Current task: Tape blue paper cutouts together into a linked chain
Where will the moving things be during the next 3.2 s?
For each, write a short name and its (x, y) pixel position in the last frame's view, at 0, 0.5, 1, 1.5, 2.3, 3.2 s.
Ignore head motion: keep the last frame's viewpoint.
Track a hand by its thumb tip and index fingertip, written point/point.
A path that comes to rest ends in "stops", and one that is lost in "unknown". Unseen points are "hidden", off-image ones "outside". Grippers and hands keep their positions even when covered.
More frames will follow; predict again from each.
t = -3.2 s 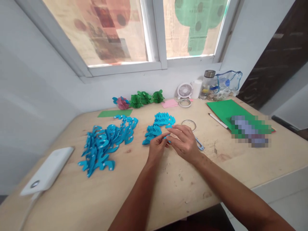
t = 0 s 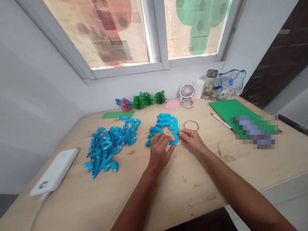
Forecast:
blue paper cutout: (174, 137) (173, 143) (176, 143) (176, 144) stops
left hand: (174, 144)/(174, 143) (174, 139)/(173, 138) (176, 137)/(174, 138) (177, 138)/(175, 140) (177, 139)/(176, 141) (178, 140)/(179, 143)
right hand: (178, 133)/(178, 138) (175, 142)/(178, 147) (196, 127)/(194, 127) (196, 131)/(193, 132) stops

